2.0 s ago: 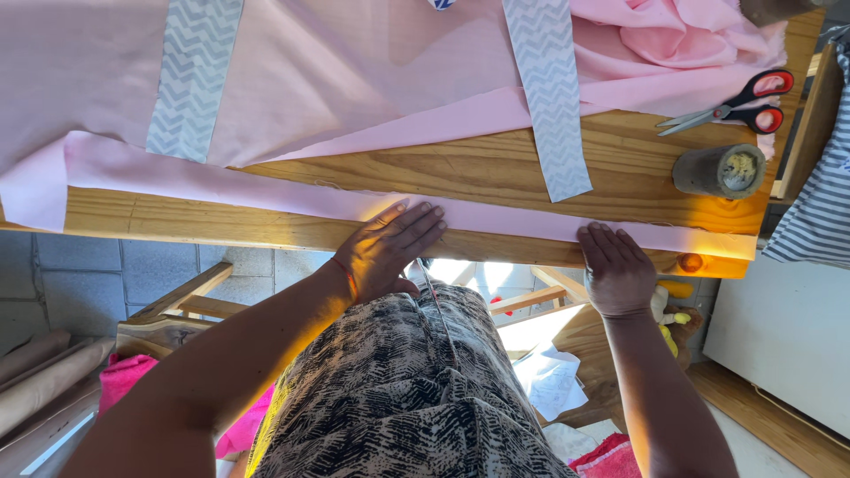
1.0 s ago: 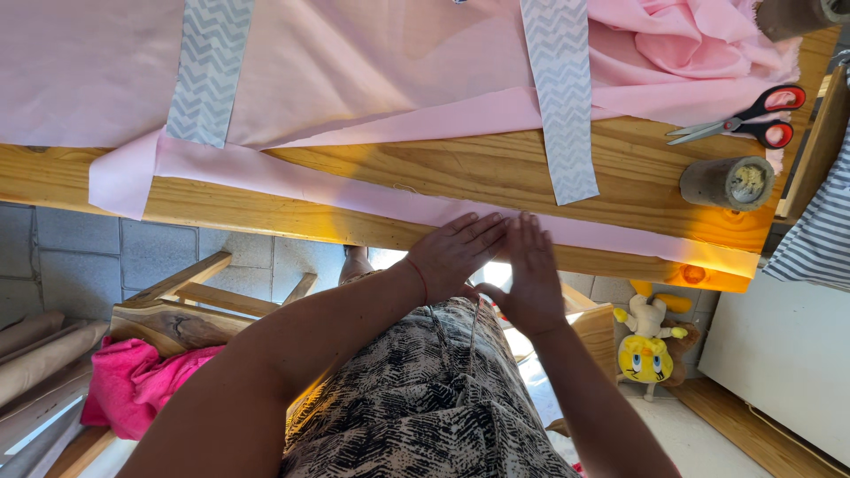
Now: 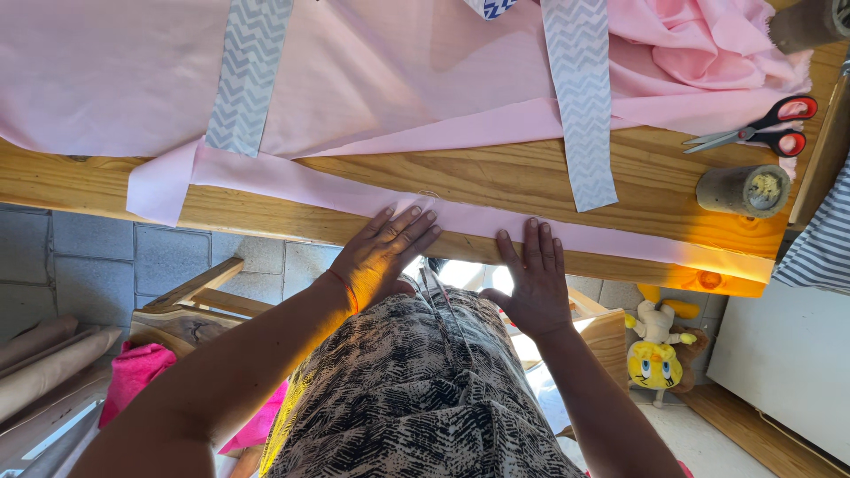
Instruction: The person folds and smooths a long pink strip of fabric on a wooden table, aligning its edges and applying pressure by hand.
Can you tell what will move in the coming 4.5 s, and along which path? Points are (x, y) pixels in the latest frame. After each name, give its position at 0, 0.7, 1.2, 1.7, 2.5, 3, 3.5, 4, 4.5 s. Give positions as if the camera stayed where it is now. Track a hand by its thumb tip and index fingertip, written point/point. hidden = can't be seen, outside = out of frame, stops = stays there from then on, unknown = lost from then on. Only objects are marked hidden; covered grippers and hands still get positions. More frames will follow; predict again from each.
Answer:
long pink fabric strip: (441, 214) (442, 213) (445, 215) (444, 216) (436, 214) (441, 214) (449, 217) (450, 217) (461, 221)
left hand: (410, 297)/(442, 227) (367, 211)/(369, 182) (365, 216)/(363, 211) (341, 216)/(346, 209) (467, 297)/(498, 231) (430, 302)/(467, 226) (412, 297)/(447, 222) (414, 298)/(447, 221) (435, 297)/(472, 229)
right hand: (475, 298)/(500, 233) (476, 294)/(499, 233) (478, 293)/(499, 233) (479, 290)/(500, 233) (475, 294)/(504, 232) (475, 294)/(503, 232) (445, 296)/(473, 224) (444, 292)/(469, 220) (468, 298)/(496, 228)

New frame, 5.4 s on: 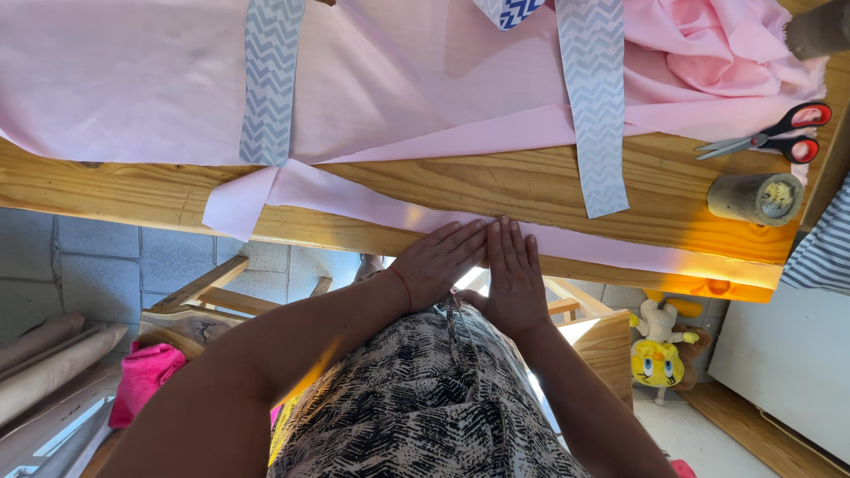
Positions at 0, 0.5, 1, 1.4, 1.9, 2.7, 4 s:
long pink fabric strip: (481, 228) (466, 226) (446, 224) (458, 226) (441, 223) (393, 223) (400, 221)
left hand: (473, 276)/(491, 242) (405, 295)/(447, 242) (385, 286)/(413, 231) (303, 216)/(292, 193) (243, 217)/(238, 217) (204, 258)/(185, 225) (176, 197)/(159, 205)
right hand: (449, 300)/(492, 227) (448, 296)/(478, 227) (430, 297)/(465, 225) (436, 295)/(462, 226) (435, 292)/(458, 225) stops

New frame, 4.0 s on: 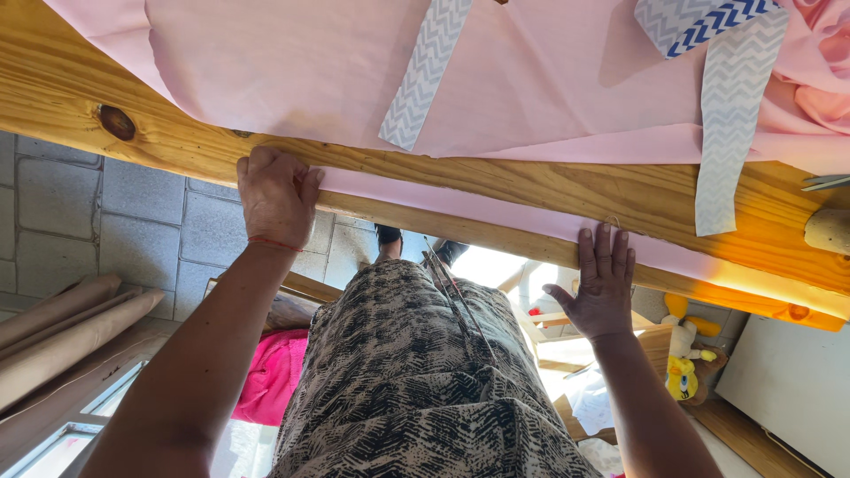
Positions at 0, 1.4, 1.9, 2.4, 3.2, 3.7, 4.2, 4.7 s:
long pink fabric strip: (538, 220) (545, 223) (556, 223) (563, 225) (567, 224) (568, 224) (567, 226) (574, 229)
left hand: (319, 175)/(304, 181) (440, 267)/(445, 190) (406, 266)/(420, 194) (408, 265)/(421, 192) (404, 268)/(422, 193) (441, 291)/(459, 209) (453, 287)/(475, 204) (452, 289)/(475, 205)
right hand: (544, 289)/(582, 231) (546, 293)/(572, 233) (546, 290)/(573, 232) (544, 289)/(573, 231) (454, 282)/(483, 202) (453, 281)/(478, 201) (458, 278)/(481, 201) (483, 279)/(517, 204)

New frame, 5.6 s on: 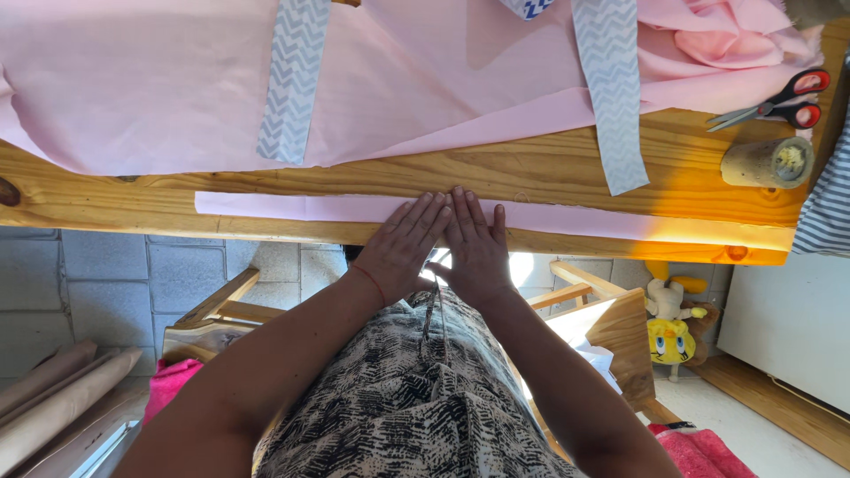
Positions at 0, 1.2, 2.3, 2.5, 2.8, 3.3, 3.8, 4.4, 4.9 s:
long pink fabric strip: (494, 215) (486, 216) (471, 217) (473, 214) (477, 217) (495, 220) stops
left hand: (431, 290)/(449, 210) (416, 280)/(441, 213) (473, 302)/(498, 218) (468, 295)/(502, 216) (463, 292)/(500, 218) (465, 284)/(503, 218) (432, 285)/(462, 214) (564, 305)/(579, 222) (541, 302)/(565, 222)
right hand: (430, 270)/(445, 198) (487, 273)/(508, 207) (471, 276)/(492, 214) (489, 275)/(518, 211) (525, 275)/(558, 213) (564, 270)/(601, 217) (548, 277)/(578, 221) stops

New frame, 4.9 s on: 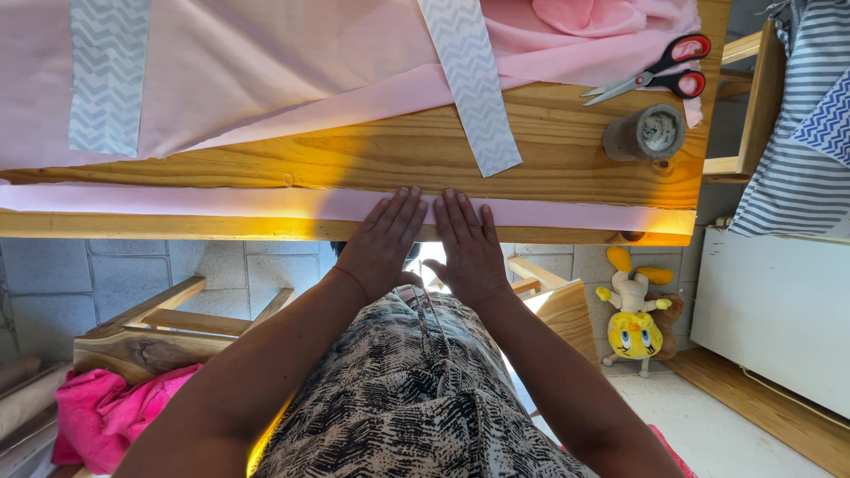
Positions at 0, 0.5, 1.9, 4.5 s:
long pink fabric strip: (359, 206) (360, 210) (356, 225) (287, 107)
left hand: (418, 292)/(426, 205) (360, 289)/(375, 204) (380, 241)/(390, 219) outside
right hand: (427, 263)/(436, 201) (427, 262)/(438, 202) (457, 243)/(446, 213) (511, 208)/(497, 214)

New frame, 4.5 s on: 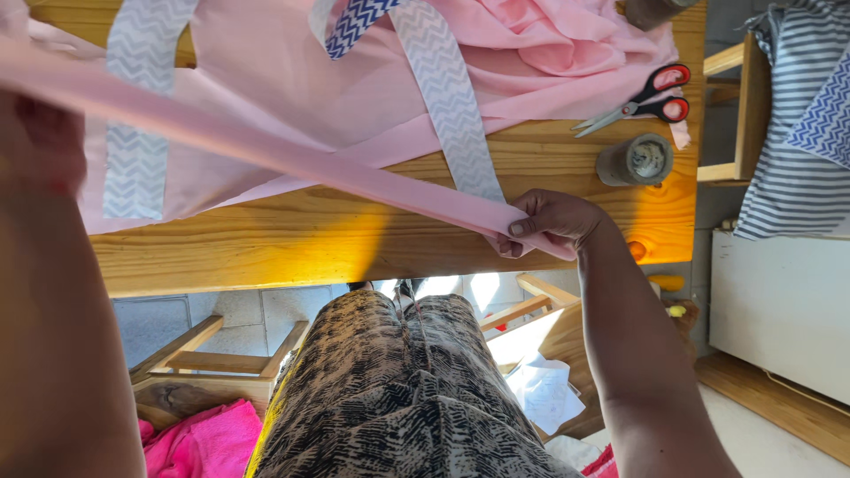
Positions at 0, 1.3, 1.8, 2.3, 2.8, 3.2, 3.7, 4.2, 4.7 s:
long pink fabric strip: (299, 161) (313, 239) (317, 238) (308, 232) (306, 235) (313, 235) (310, 236) (324, 237) (348, 243)
left hand: (27, 77)/(30, 63) (82, 258)/(94, 267) (85, 261)/(99, 257) (100, 249)/(106, 241) (83, 248)/(109, 255) (90, 250)/(88, 241) (94, 252)/(123, 263) (103, 253)/(123, 256) (121, 263)/(128, 265)
right hand: (512, 235)/(500, 241) (524, 244)/(526, 241) (536, 240)/(541, 236) (540, 239)/(553, 236) (538, 240)/(551, 235) (538, 238)/(550, 234) (546, 244)/(555, 237) (550, 241)/(559, 238) (559, 245)/(568, 246)

